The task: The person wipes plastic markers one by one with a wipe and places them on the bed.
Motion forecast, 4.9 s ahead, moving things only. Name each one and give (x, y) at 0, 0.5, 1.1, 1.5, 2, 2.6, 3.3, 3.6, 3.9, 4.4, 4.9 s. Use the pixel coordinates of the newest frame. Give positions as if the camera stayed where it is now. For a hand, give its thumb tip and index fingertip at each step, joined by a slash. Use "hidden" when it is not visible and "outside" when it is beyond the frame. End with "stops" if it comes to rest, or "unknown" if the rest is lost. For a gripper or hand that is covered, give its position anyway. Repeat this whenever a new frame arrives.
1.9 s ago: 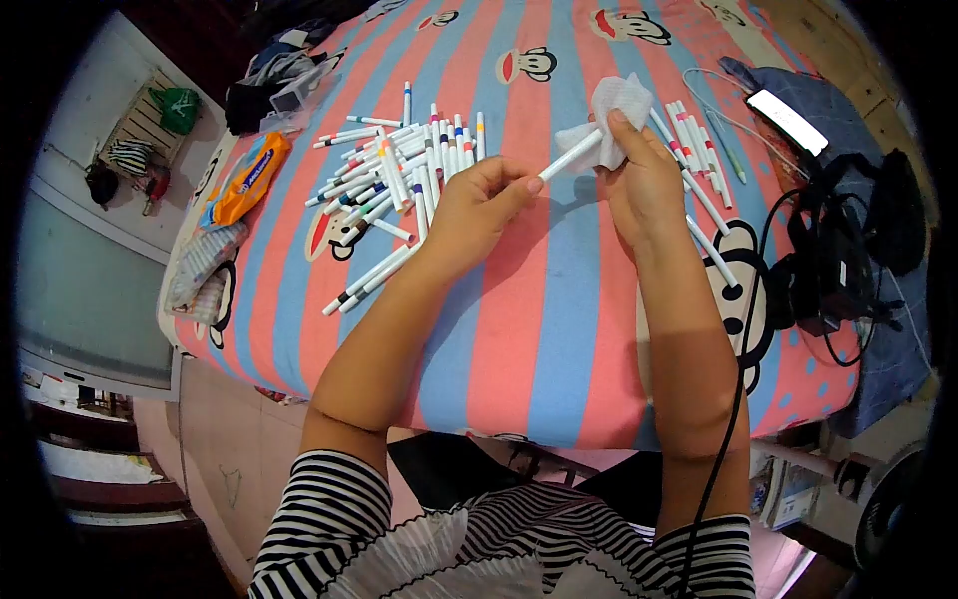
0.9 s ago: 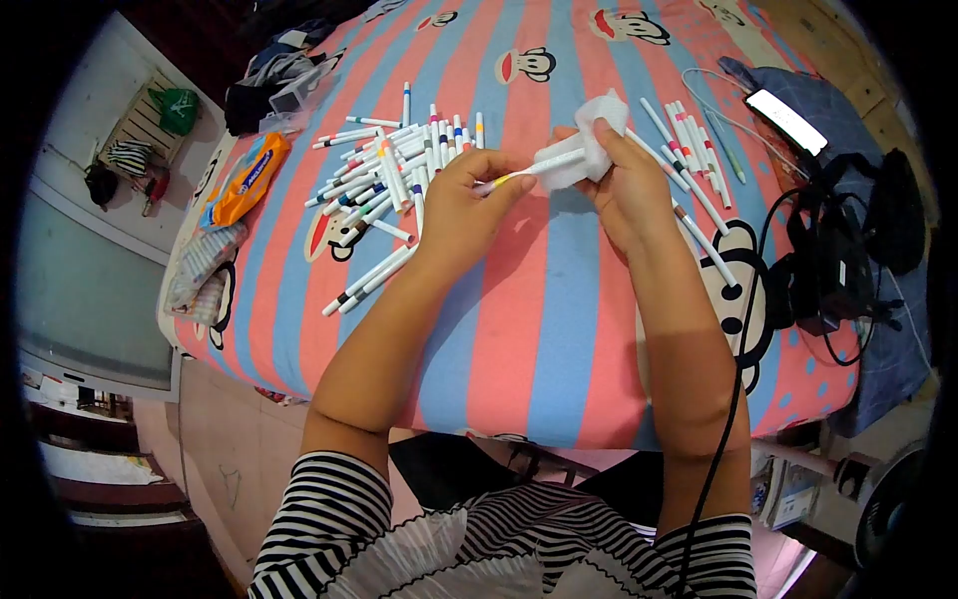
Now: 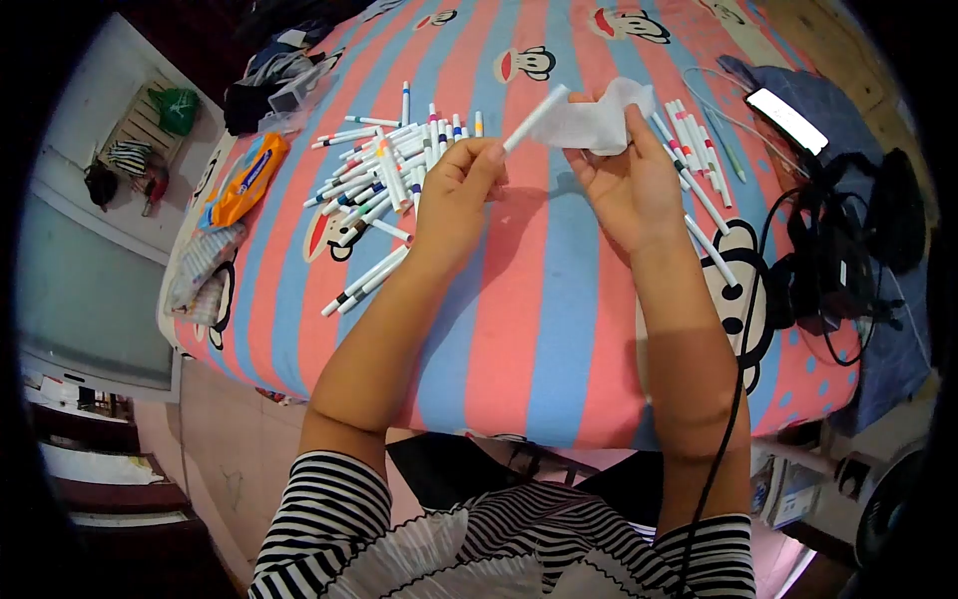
white wet wipe: (599, 120) (536, 136) (596, 120) (723, 99) (722, 101) (595, 118) (598, 124) (531, 133) (562, 120) (612, 103) (549, 132)
white marker with yellow-green band: (522, 132) (545, 151) (541, 155) (684, 124) (675, 153) stops
white marker with coral-red band: (469, 162) (469, 162) (469, 162) (469, 162) (486, 166) (496, 124) (548, 139) (540, 142) (557, 150) (583, 153) (569, 142)
left hand: (496, 149)/(507, 158) (533, 181)/(533, 167) (518, 172)/(518, 156) (467, 159)/(450, 152) (486, 191)/(459, 186) (488, 148)/(501, 163) (526, 174)/(532, 157) (527, 176)/(527, 166) (540, 186)/(533, 175) (545, 185)/(553, 208) (530, 186)/(527, 183)
right hand: (634, 110)/(599, 96) (548, 141)/(532, 152) (605, 111)/(594, 120) (725, 101)/(728, 98) (733, 104)/(728, 94) (622, 117)/(600, 108) (621, 125)/(596, 104) (548, 149)/(524, 147) (566, 132)/(552, 133) (623, 106)/(604, 105) (547, 147)/(537, 141)

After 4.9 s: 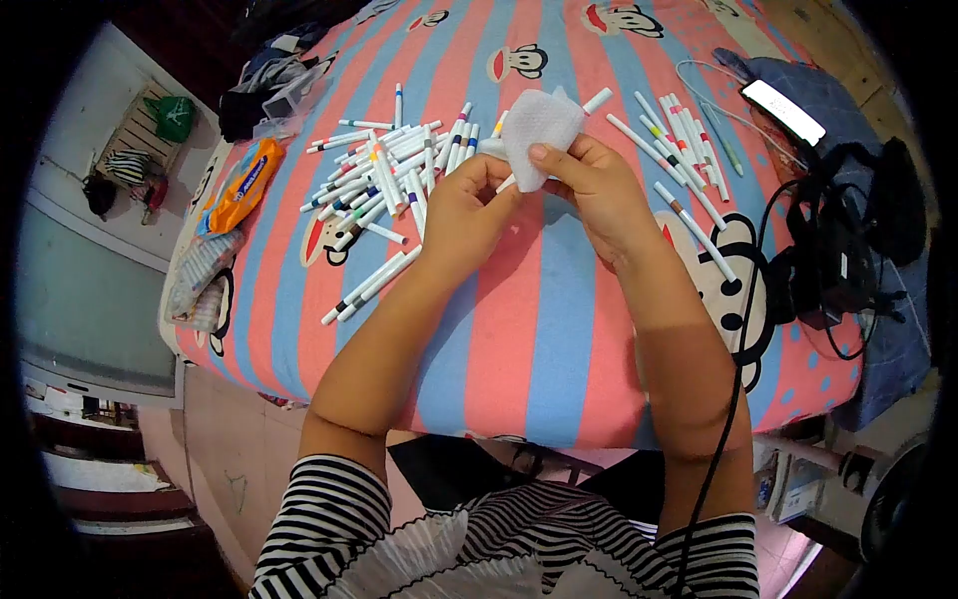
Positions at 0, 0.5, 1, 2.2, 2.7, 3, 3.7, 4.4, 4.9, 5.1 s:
white wet wipe: (539, 130) (609, 96) (605, 93) (513, 172) (572, 131) (593, 114) (602, 119) (599, 129) (541, 116) (525, 129)
white marker with coral-red band: (554, 141) (551, 145) (571, 146) (497, 169) (492, 136) (523, 150) (535, 147) (537, 126) (529, 149) (534, 142)
left hand: (522, 186)/(519, 183) (522, 178)/(512, 175) (532, 185)/(533, 197) (502, 172)/(501, 152) (445, 129)/(466, 134) (491, 153)/(502, 160) (506, 163)/(507, 156) (483, 145)/(508, 157) (500, 154)/(526, 183) (497, 154)/(520, 189)
right hand: (537, 145)/(528, 140) (622, 102)/(605, 101) (620, 100)/(602, 99) (535, 175)/(515, 150) (577, 121)/(570, 110) (615, 101)/(592, 98) (620, 104)/(593, 104) (624, 110)/(590, 92) (566, 119)/(535, 120) (525, 144)/(514, 142)

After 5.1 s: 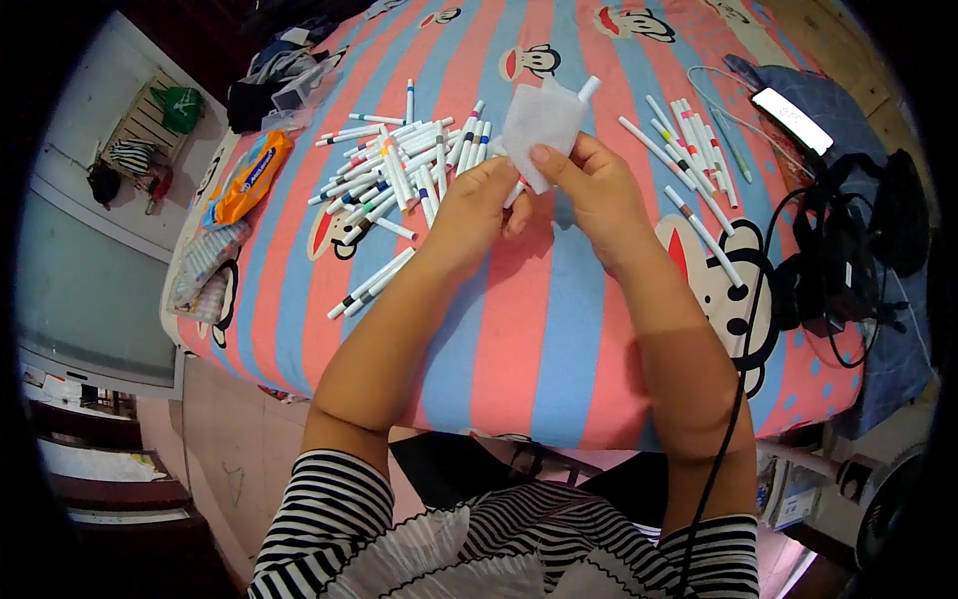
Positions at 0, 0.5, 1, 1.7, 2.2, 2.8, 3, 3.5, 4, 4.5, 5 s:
white wet wipe: (542, 129) (616, 101) (551, 124) (630, 99) (626, 101) (642, 101) (637, 98) (745, 100) (779, 110) (584, 112) (574, 120)
white marker with coral-red band: (551, 142) (572, 156) (566, 132) (577, 154) (578, 153) (581, 153) (579, 152) (690, 124) (686, 196) stops
white marker with orange band: (508, 134) (508, 134) (508, 134) (508, 134) (508, 134) (508, 134) (508, 134) (508, 134) (536, 131) (545, 124) (535, 115)
left hand: (513, 153)/(534, 189) (540, 169)/(556, 194) (540, 175)/(549, 188) (532, 167)/(553, 207) (545, 179)/(547, 182) (533, 167)/(552, 190) (531, 166)/(550, 189) (495, 169)/(481, 157) (501, 159)/(493, 159) (510, 150)/(536, 175) (501, 145)/(528, 169)
right hand: (542, 144)/(530, 141) (619, 105)/(604, 110) (554, 137)/(543, 144) (644, 97)/(621, 106) (634, 100)/(615, 111) (650, 98)/(632, 107) (642, 97)/(627, 109) (742, 101)/(734, 99) (775, 108)/(765, 104) (603, 125)/(576, 109) (586, 141)/(563, 122)

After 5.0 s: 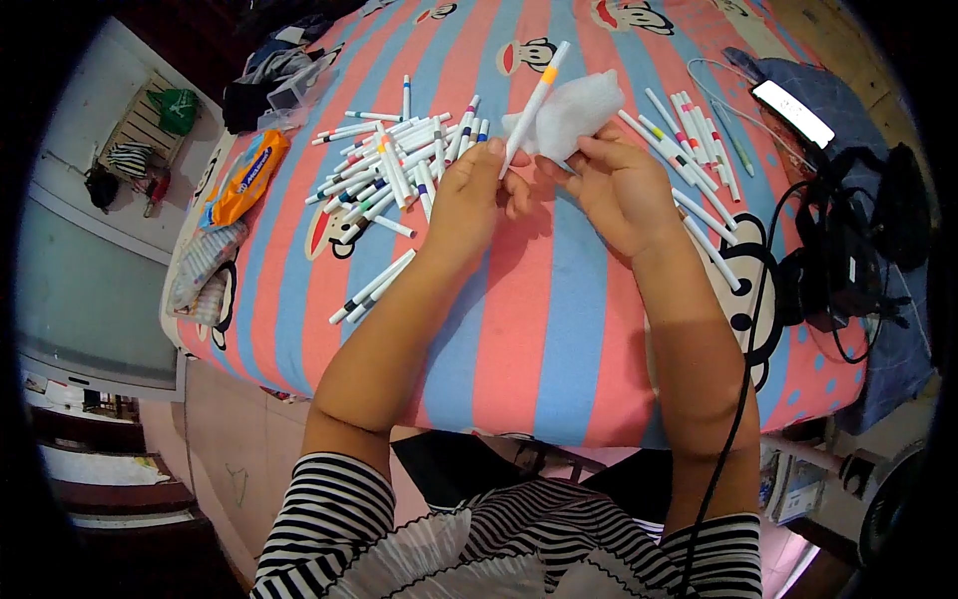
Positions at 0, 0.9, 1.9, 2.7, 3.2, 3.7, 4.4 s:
white wet wipe: (573, 114) (569, 119) (620, 94) (628, 89) (616, 102) (612, 95) (522, 172)
white marker with orange band: (534, 108) (562, 107) (571, 145) (578, 134) (571, 145) (581, 143) (520, 171)
left hand: (499, 140)/(527, 164) (516, 148)/(532, 165) (546, 175)/(533, 172) (528, 159)/(530, 170) (516, 149)/(529, 181) (543, 169)/(551, 193) (477, 126)/(491, 122)
right hand: (587, 135)/(562, 116) (562, 134)/(547, 130) (632, 98)/(612, 104) (649, 92)/(621, 96) (649, 104)/(622, 98) (637, 94)/(609, 105) (526, 173)/(521, 192)

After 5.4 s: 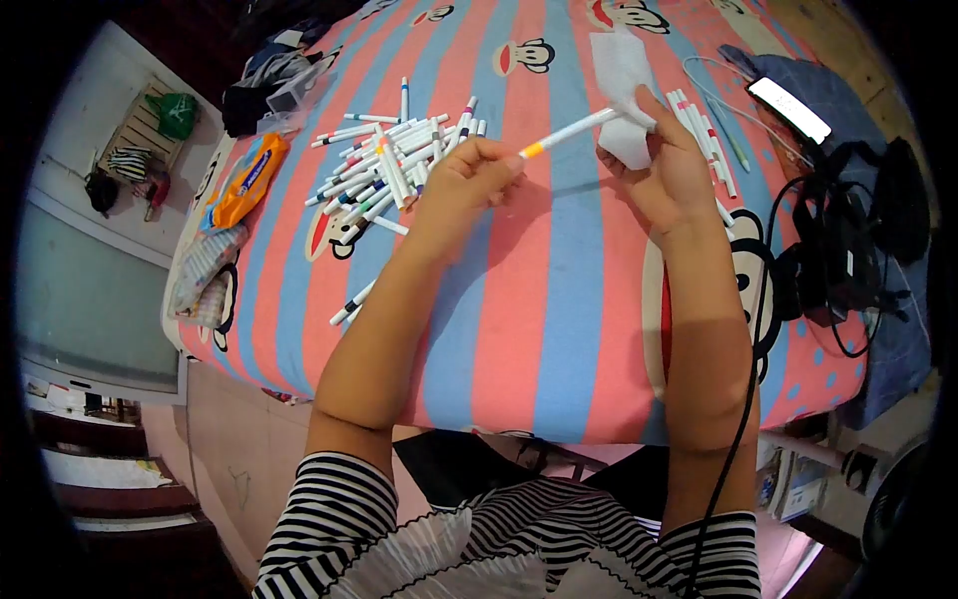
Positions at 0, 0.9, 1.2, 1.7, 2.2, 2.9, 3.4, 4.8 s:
white wet wipe: (623, 96) (551, 120) (622, 93) (553, 123) (636, 94) (744, 101) (674, 98) (551, 152)
white marker with orange band: (566, 135) (556, 122) (578, 144) (562, 126) (563, 140) (674, 122) (658, 178) (658, 178)
left hand: (514, 161)/(514, 163) (534, 169)/(541, 186) (547, 187)/(546, 195) (541, 179)/(526, 179) (532, 176)/(525, 177) (468, 165)/(451, 154) (444, 155)/(438, 146) (512, 153)/(514, 150)
right hand: (644, 92)/(622, 93) (556, 130)/(546, 147) (627, 95)/(607, 108) (550, 136)/(541, 146) (630, 94)/(622, 101) (728, 101)/(734, 96) (670, 94)/(664, 94) (565, 142)/(549, 124)

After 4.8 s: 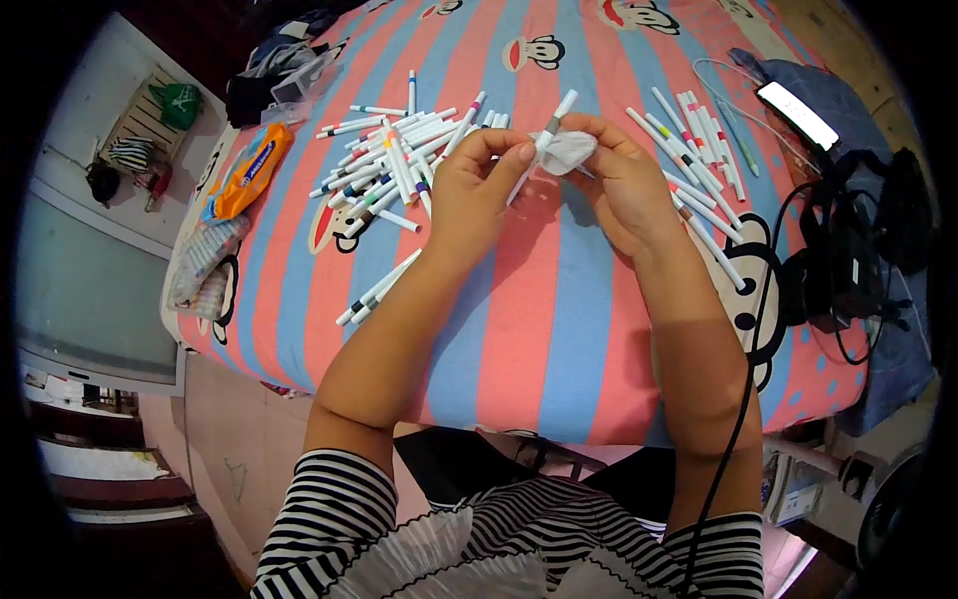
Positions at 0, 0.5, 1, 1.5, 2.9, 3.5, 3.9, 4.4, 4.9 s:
white wet wipe: (564, 150) (580, 120) (576, 168) (554, 129) (571, 116) (634, 92) (629, 99) (617, 103) (615, 102)
white marker with gray band: (540, 147) (550, 145) (534, 135) (544, 144) (579, 136) (589, 140) (581, 143) (562, 143) (579, 144)
left hand: (526, 149)/(527, 146) (533, 152)/(534, 150) (516, 140)/(519, 139) (527, 155)/(526, 140) (547, 175)/(532, 160) (545, 166)/(542, 176) (539, 158)/(539, 180) (534, 160)/(526, 158) (543, 163)/(542, 178)
right hand: (579, 140)/(563, 121) (583, 134)/(570, 126) (580, 139)/(554, 130) (566, 137)/(542, 139) (571, 131)/(557, 142) (648, 96)/(633, 99) (662, 100)/(639, 101) (654, 106)/(634, 103) (658, 97)/(637, 96)

